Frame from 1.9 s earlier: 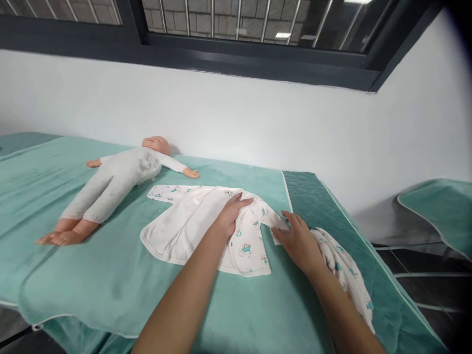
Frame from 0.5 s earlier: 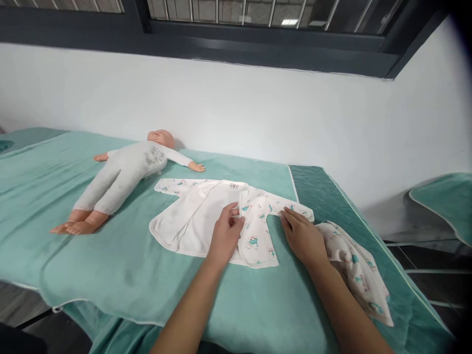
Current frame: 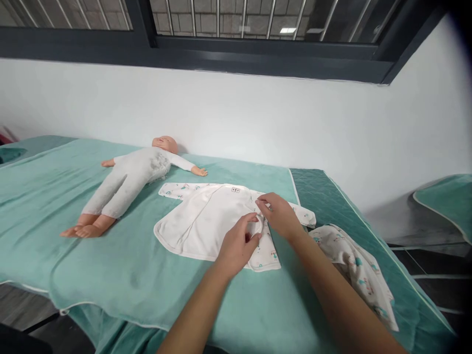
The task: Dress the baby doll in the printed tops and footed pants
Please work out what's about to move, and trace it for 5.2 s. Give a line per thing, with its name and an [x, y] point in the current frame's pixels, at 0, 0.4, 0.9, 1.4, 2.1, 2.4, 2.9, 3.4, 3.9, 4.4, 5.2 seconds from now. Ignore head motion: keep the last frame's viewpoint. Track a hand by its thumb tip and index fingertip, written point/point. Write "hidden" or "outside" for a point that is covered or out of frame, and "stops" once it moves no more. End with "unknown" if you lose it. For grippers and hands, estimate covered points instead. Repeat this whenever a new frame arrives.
baby doll: [138, 171] [138, 171] [138, 171] [138, 171] [138, 171] [138, 171] [138, 171] [138, 171] [138, 171] [139, 175] [236, 203]
printed baby top: [218, 221] [213, 223] [212, 222] [214, 221] [219, 223] [220, 224] [220, 226] [225, 225] [244, 237] stops
left hand: [257, 235]/[259, 217] [245, 225]/[244, 209] [259, 241]/[258, 225] [266, 257]/[270, 252] [301, 276]/[305, 269] [301, 274]/[306, 264] [303, 274]/[308, 266] [281, 281]/[293, 277] [113, 195]/[116, 185] [118, 174]/[135, 187] [213, 211]/[222, 213]
right hand: [262, 201]/[260, 201] [264, 202]/[260, 199] [244, 213]/[252, 210] [269, 195]/[264, 197] [270, 198]/[263, 192] [261, 195]/[261, 195] [264, 189]/[260, 187] [250, 212]/[248, 199] [169, 162]/[178, 158] unknown

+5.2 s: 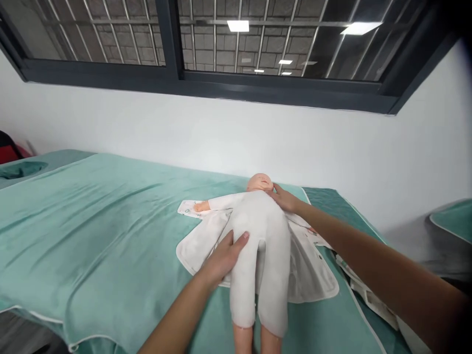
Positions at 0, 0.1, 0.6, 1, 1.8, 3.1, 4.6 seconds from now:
baby doll: [260, 223] [261, 224] [260, 232] [266, 236] [267, 243] [264, 224] [246, 218]
printed baby top: [295, 254] [295, 254] [224, 259] [229, 254] [230, 253] [304, 251] [243, 220]
left hand: [246, 232]/[249, 234] [237, 224]/[242, 236] [223, 221]/[226, 217] [214, 211]/[214, 212] [223, 212]/[225, 213] [245, 192]/[237, 199] [300, 226]/[307, 223]
right hand: [266, 189]/[270, 185] [265, 187]/[272, 183] [221, 210]/[221, 204] [223, 207]/[230, 206] [227, 206]/[235, 205] [296, 210]/[288, 211] [280, 232]/[272, 211]

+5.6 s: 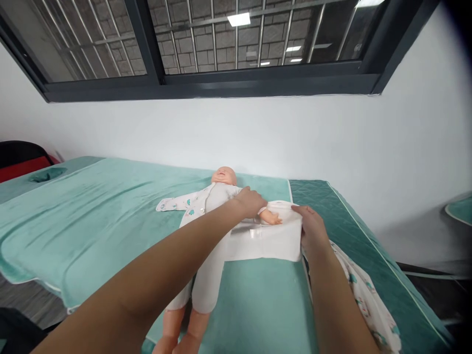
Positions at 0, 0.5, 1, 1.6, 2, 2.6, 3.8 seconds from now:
baby doll: [215, 208] [214, 210] [219, 222] stops
printed baby top: [251, 236] [248, 238] [239, 209] [231, 214] [218, 213] [209, 219] [211, 223]
left hand: [257, 212]/[259, 210] [254, 212]/[255, 202] [242, 202]/[243, 200] [229, 183]/[230, 186] [189, 211]/[192, 207] [185, 257]/[186, 239] [173, 258]/[181, 257]
right hand: [291, 206]/[299, 214] [284, 198]/[284, 205] [238, 247]/[235, 219] [233, 238]/[234, 225] [230, 248]/[223, 240] [221, 271]/[212, 253] [225, 195]/[232, 200]

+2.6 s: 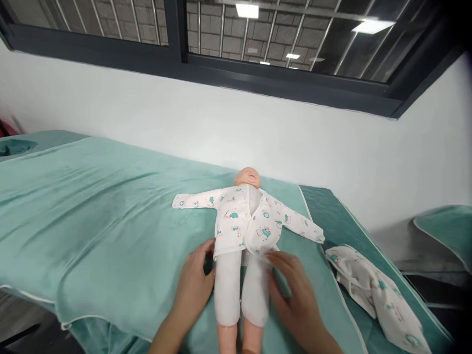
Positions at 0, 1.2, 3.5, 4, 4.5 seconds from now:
printed baby top: [246, 219] [246, 225] [249, 201] stops
left hand: [219, 259]/[217, 240] [207, 261]/[216, 260] [227, 190]/[230, 189] [197, 185]/[195, 184] [203, 192]/[197, 182]
right hand: [271, 277]/[264, 258] [259, 195]/[264, 201] [280, 207]/[278, 208] [286, 211]/[286, 208] [304, 223]/[313, 219]

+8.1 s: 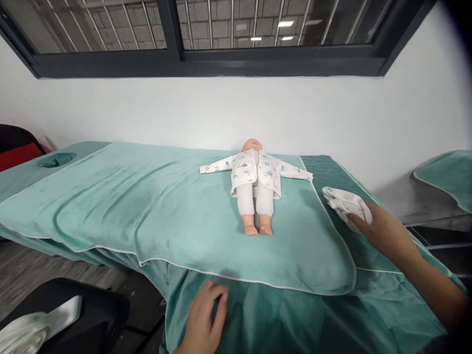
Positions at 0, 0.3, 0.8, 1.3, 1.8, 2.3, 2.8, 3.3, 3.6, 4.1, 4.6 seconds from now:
printed footed pants: [347, 206] [289, 230] [257, 236] [232, 210] [281, 253] [255, 228] [252, 229] [257, 234] [263, 230] [266, 246] [265, 248]
left hand: [225, 300]/[231, 297] [283, 251]/[267, 215] [231, 214]/[237, 206] [206, 130]/[210, 120] [275, 188]/[273, 190] [275, 202]/[270, 206] [271, 201]/[273, 198] [267, 204]/[269, 203] [260, 204]/[262, 193] [274, 238]/[273, 223] [265, 229]/[265, 229]
right hand: [348, 214]/[355, 208] [305, 217]/[296, 215] [272, 210]/[265, 215] [274, 186]/[279, 189] [287, 157]/[308, 173] [282, 157]/[269, 168] [275, 174]/[266, 179] [271, 192]/[259, 190] [275, 197]/[261, 192] [283, 214]/[274, 212] [273, 224]/[268, 220]

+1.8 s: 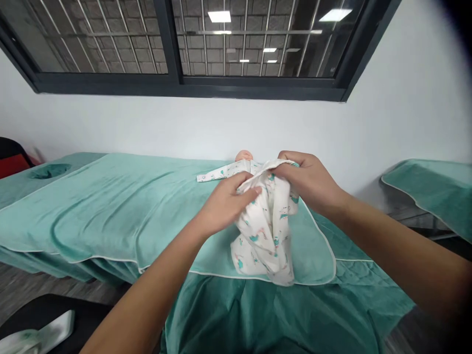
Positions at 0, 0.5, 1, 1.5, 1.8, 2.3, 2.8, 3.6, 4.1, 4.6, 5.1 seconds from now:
printed footed pants: [265, 224] [249, 219] [247, 221] [251, 225] [256, 223] [259, 238] [258, 242] [257, 222] [257, 207] [247, 200] [245, 198]
left hand: [262, 188]/[261, 190] [264, 200]/[261, 205] [261, 199]/[263, 199] [258, 203]/[260, 203] [253, 203]/[254, 196] [266, 232]/[265, 221] [258, 227]/[258, 227] [259, 208]/[257, 200] [246, 186]/[253, 182] [243, 194]/[243, 187] [238, 189]/[236, 188]
right hand: [270, 166]/[285, 177] [268, 166]/[259, 175] [263, 180]/[257, 184] [261, 193]/[252, 193] [265, 198]/[254, 195] [272, 214]/[265, 213] [265, 224]/[261, 222] [272, 206]/[270, 203] [271, 196]/[272, 198] [250, 197]/[250, 190] [245, 186]/[248, 190]

